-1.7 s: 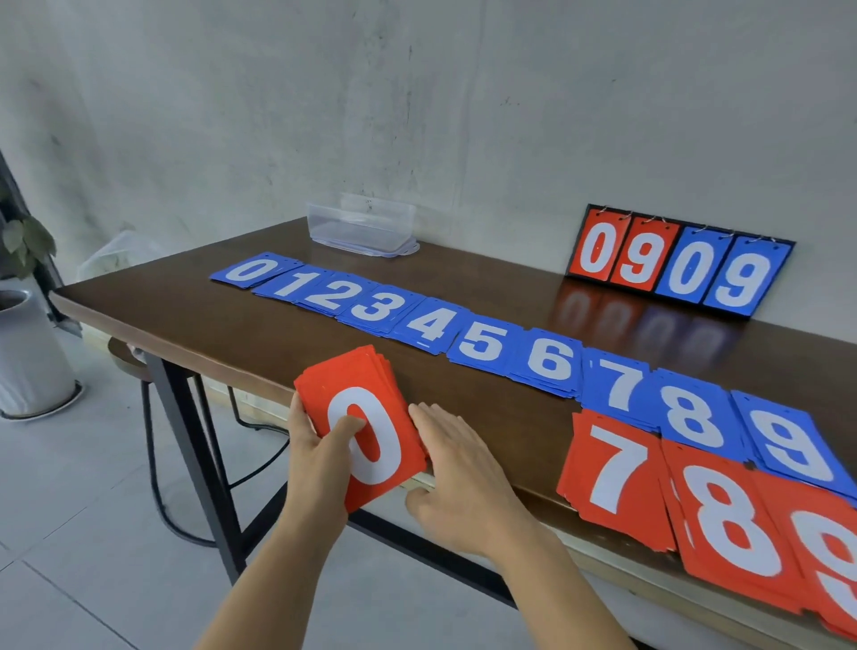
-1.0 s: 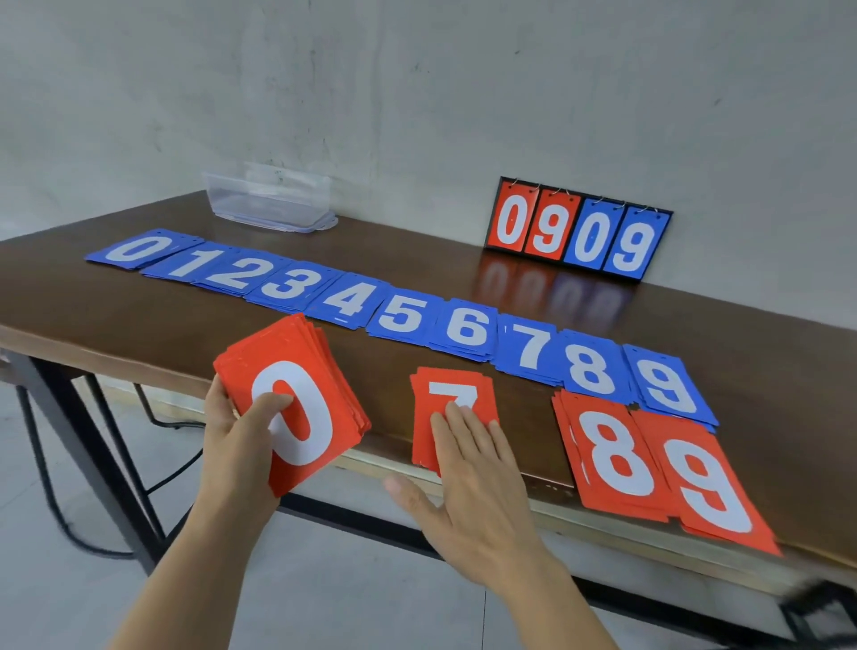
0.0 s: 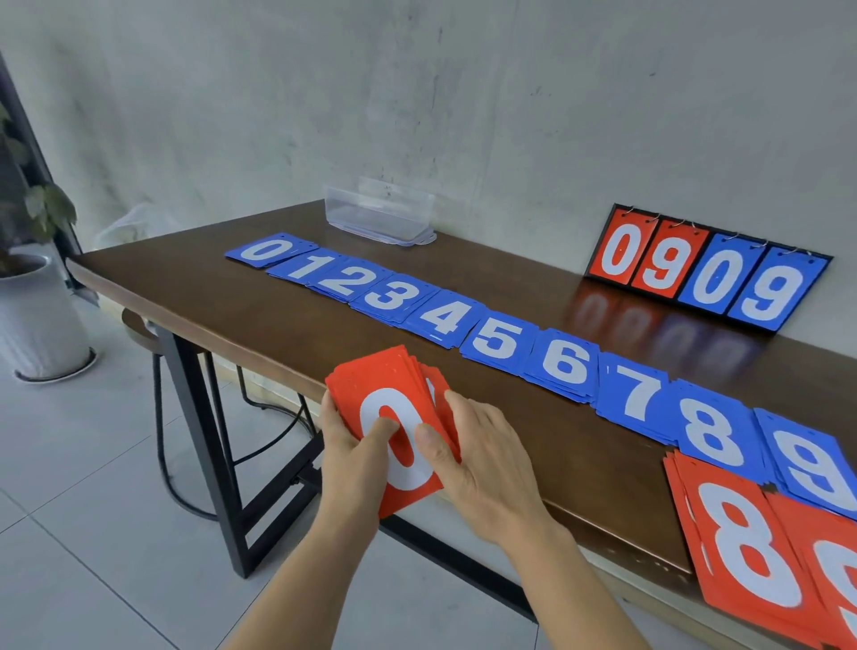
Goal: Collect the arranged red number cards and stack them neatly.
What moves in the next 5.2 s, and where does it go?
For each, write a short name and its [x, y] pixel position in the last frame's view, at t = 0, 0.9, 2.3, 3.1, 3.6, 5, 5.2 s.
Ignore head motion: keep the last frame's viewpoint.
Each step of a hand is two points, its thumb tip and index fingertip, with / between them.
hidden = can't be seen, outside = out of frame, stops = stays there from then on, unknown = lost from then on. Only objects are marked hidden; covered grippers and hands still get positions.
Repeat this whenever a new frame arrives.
red card stack with 0 on top: [394, 432] [449, 431] [475, 481] [537, 496] [522, 515] [700, 445] [718, 421]
red number 8 cards: [749, 547] [731, 542] hidden hidden hidden hidden hidden
red number 9 cards: [830, 579] [830, 579] [830, 579] [769, 576] [581, 488] hidden hidden
left hand: [392, 413]/[340, 379] [452, 420]/[411, 369] [470, 462]/[411, 421] [546, 488]/[488, 438] [523, 503]/[457, 452] [742, 484]/[681, 380] [773, 445]/[688, 348]
right hand: [424, 426]/[437, 386] [650, 551]/[673, 488] [529, 476]/[506, 423] outside/[780, 561] [661, 527]/[584, 477] [673, 455]/[714, 406] [703, 417]/[733, 379]

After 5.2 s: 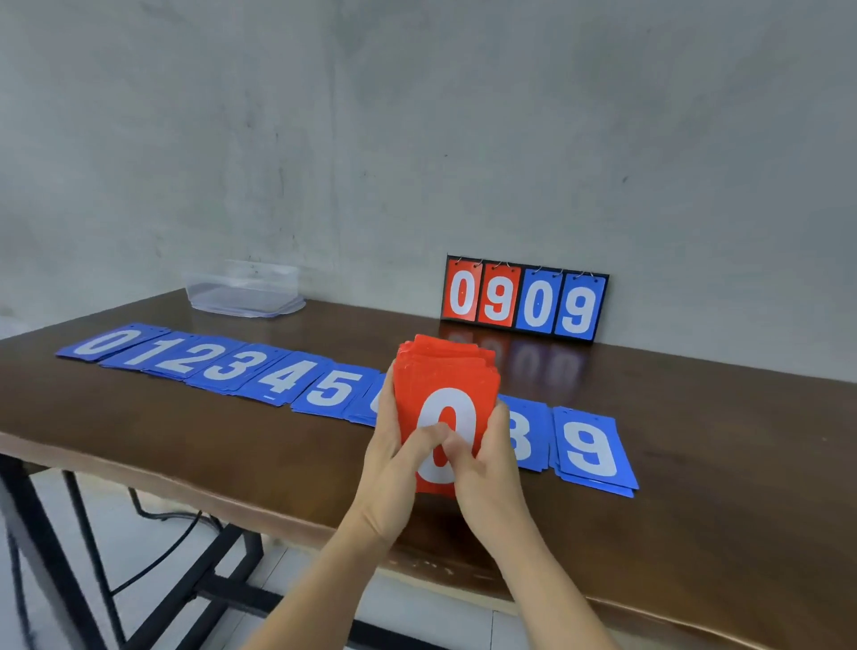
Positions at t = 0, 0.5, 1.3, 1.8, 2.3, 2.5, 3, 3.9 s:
red card stack with 0 on top: [446, 420] [455, 415] [451, 435] [448, 437] [448, 441] [448, 442] stops
left hand: [450, 428]/[416, 364] [433, 405]/[416, 360] [442, 361]/[427, 350] [433, 333]/[450, 350] [429, 359]/[443, 370] [427, 366]/[438, 376] [429, 358]/[441, 369] [413, 416]/[427, 392]
right hand: [442, 419]/[471, 383] [439, 417]/[472, 385] [489, 368]/[488, 375] [492, 364]/[472, 367] [477, 376]/[470, 369] [486, 384]/[472, 375] [490, 373]/[457, 391] [472, 436]/[470, 408]

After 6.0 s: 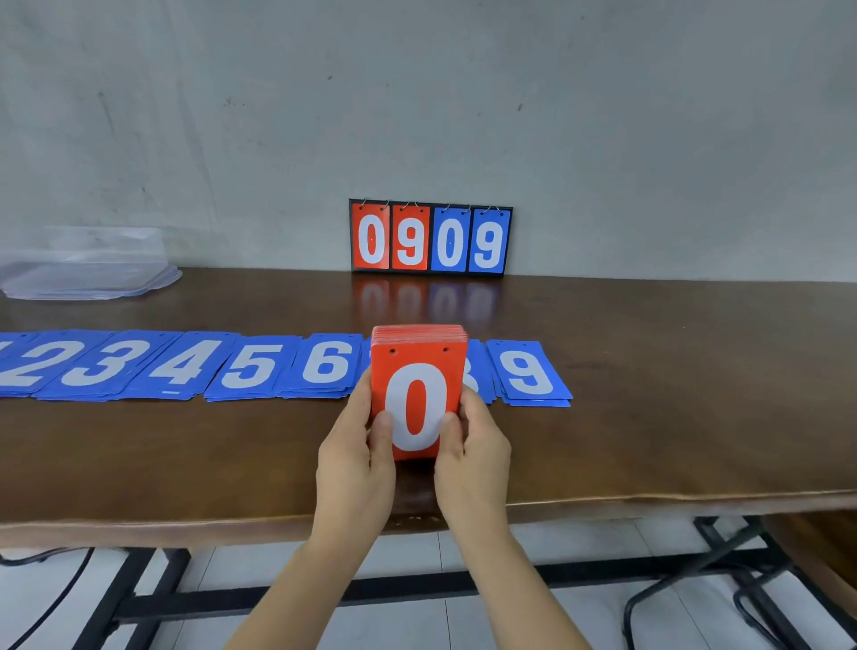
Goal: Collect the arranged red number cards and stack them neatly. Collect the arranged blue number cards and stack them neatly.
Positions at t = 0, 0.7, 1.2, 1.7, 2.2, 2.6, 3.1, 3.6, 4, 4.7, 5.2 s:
red card stack with 0 on top: [416, 398] [596, 418] [645, 435] [655, 442] [676, 453] hidden hidden hidden hidden hidden hidden
left hand: [389, 408]/[378, 366] [559, 417]/[578, 395] [617, 426]/[592, 419] [620, 434]/[570, 400] [344, 422]/[290, 379] outside outside outside outside outside outside
right hand: [450, 403]/[445, 385] [624, 429]/[601, 416] [686, 440]/[669, 440] [689, 433]/[683, 419] [477, 414]/[482, 363] [156, 374]/[182, 326] outside outside outside outside outside

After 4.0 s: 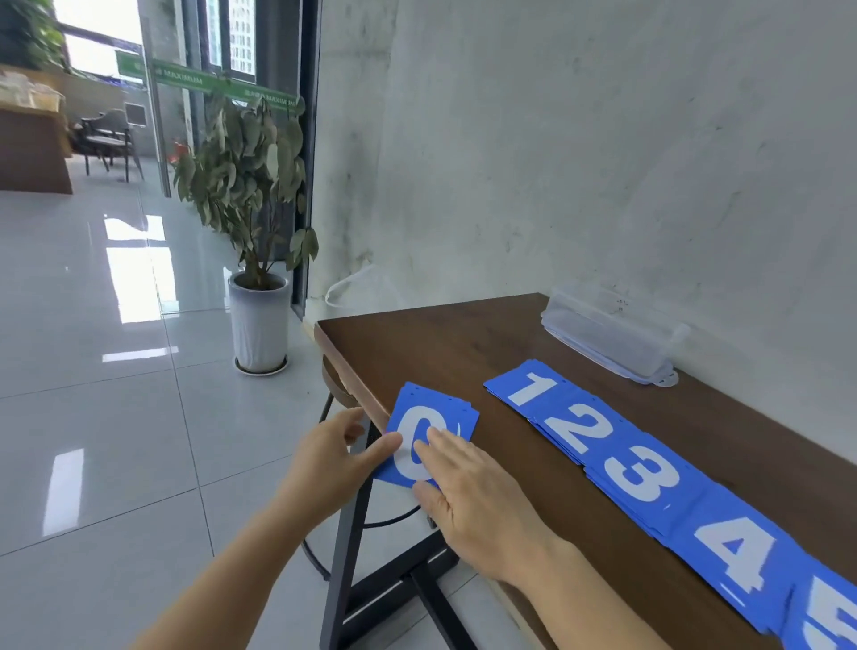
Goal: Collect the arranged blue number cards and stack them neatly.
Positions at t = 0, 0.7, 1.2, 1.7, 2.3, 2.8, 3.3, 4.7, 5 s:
blue card stack with 0 on top: [424, 438] [406, 472] [390, 465] [409, 489] [435, 510] [402, 518] [427, 536] [452, 529] [479, 550]
blue number 1 cards: [530, 389] [532, 388] [493, 412] [487, 488] hidden hidden hidden hidden hidden
blue number 2 cards: [578, 428] [578, 428] [578, 428] [578, 428] [564, 426] [525, 430] [511, 498] hidden hidden
blue number 3 cards: [641, 473] [641, 473] [641, 473] [641, 473] [641, 473] [641, 473] [641, 473] [566, 518] [567, 569]
left hand: [399, 433]/[373, 411] [404, 449]/[395, 440] [385, 441]/[382, 433] [397, 471]/[397, 455] [429, 495]/[415, 467] [399, 497]/[389, 476] [422, 523]/[416, 497] [445, 529]/[442, 485] [466, 545]/[473, 508]
right hand: [412, 479]/[411, 432] [481, 392]/[505, 378] [457, 457]/[465, 415] [483, 578]/[469, 497] [521, 483]/[528, 436] [487, 498]/[509, 444] outside/[500, 558] [520, 635]/[538, 530] outside/[569, 608]

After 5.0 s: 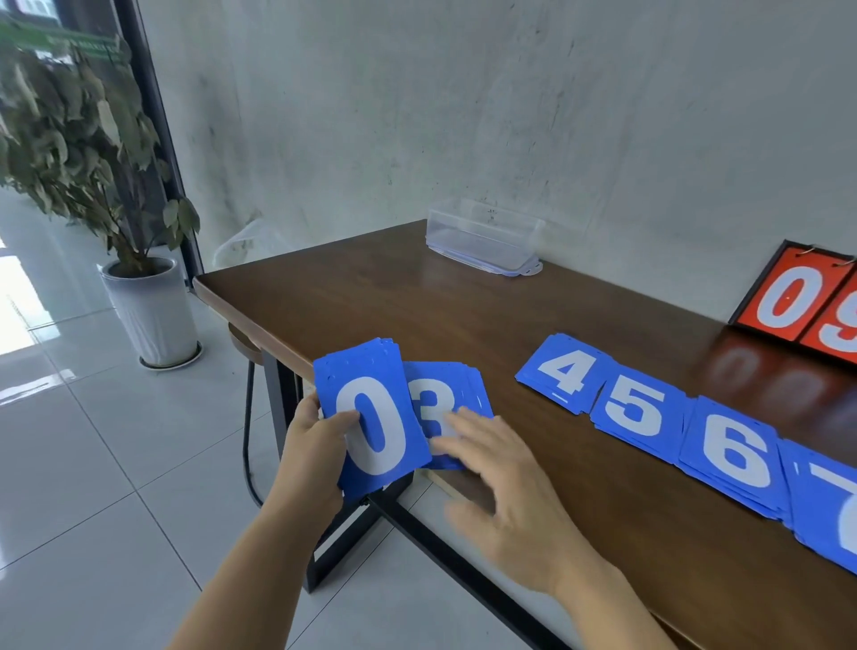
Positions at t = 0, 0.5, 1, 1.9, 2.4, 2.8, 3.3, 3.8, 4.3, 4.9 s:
blue card stack with 0 on top: [371, 420] [392, 429] [389, 428] [416, 451] [416, 457] [449, 473] [515, 524] [567, 552] [565, 555] [574, 565]
blue number 4 cards: [566, 371] [566, 371] [550, 369] [477, 430] [471, 432] [505, 437] hidden hidden hidden hidden
blue number 5 cards: [636, 406] [636, 406] [636, 406] [636, 406] [636, 406] [615, 410] [594, 486] hidden hidden hidden
blue number 6 cards: [735, 450] [735, 450] [735, 450] [735, 450] [735, 450] [735, 450] [735, 450] [735, 450] [724, 446] [658, 529]
left hand: [354, 414]/[353, 384] [380, 420]/[374, 388] [376, 412]/[363, 384] [404, 436]/[390, 395] [406, 442]/[395, 405] [439, 457]/[423, 417] [503, 510]/[481, 459] [545, 527]/[513, 479] [561, 541]/[525, 489] [562, 552]/[539, 499]
right hand: [449, 492]/[427, 426] [428, 471]/[422, 397] [487, 388]/[518, 364] [479, 459]/[494, 403] [518, 452]/[553, 402] [566, 447]/[583, 433] [717, 604]/[637, 521] [645, 559]/[633, 573] [702, 485]/[706, 456] outside/[659, 616]

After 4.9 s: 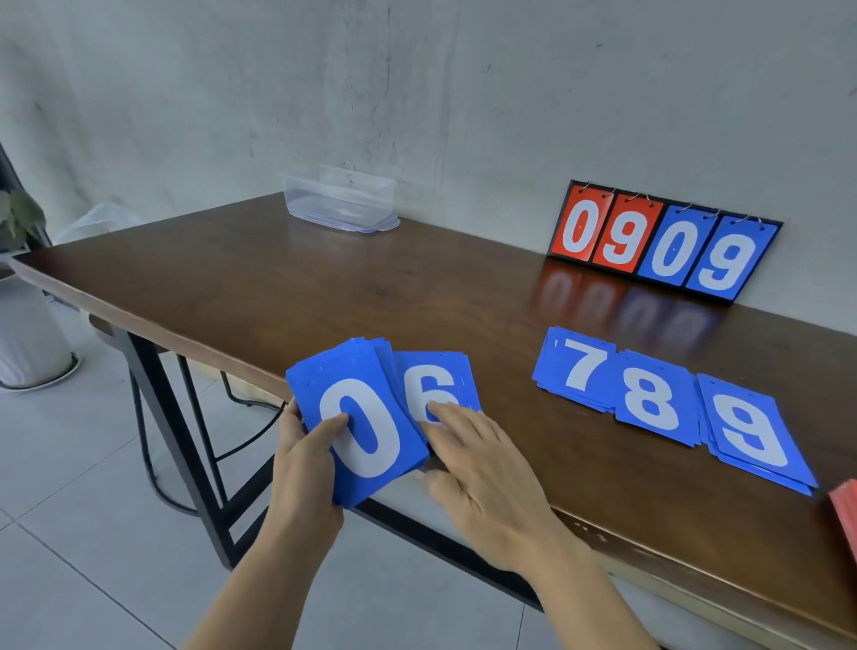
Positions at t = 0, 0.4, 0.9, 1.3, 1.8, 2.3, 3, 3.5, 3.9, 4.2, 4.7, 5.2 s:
blue card stack with 0 on top: [359, 425] [376, 435] [385, 443] [384, 446] [437, 468] [475, 480] [468, 479] [478, 476] [511, 498] [529, 504] [518, 485] [468, 469]
blue number 7 cards: [580, 366] [580, 366] [578, 362] [528, 384] [504, 436] hidden hidden hidden hidden hidden hidden hidden
blue number 8 cards: [651, 398] [651, 398] [651, 398] [651, 398] [651, 398] [651, 398] [586, 410] [554, 465] [548, 467] hidden hidden hidden
blue number 9 cards: [749, 430] [749, 430] [749, 430] [749, 430] [749, 430] [749, 430] [749, 430] [749, 430] [749, 430] [749, 430] [663, 422] [572, 444]
left hand: [345, 416]/[331, 384] [365, 421]/[339, 384] [375, 432]/[342, 388] [373, 431]/[339, 392] [425, 454]/[388, 408] [460, 464]/[414, 418] [460, 469]/[438, 437] [469, 464]/[443, 427] [501, 482]/[480, 441] [517, 487]/[490, 438] [506, 468]/[471, 428] [453, 453]/[431, 415]
right hand: [432, 463]/[417, 444] [457, 432]/[443, 386] [526, 375]/[552, 348] [503, 426]/[510, 409] [575, 463]/[558, 412] [536, 496]/[502, 428] [597, 460]/[623, 475] [672, 511]/[604, 446] [603, 511]/[568, 436] [637, 496]/[589, 441] [637, 443]/[642, 463] [571, 499]/[565, 511]

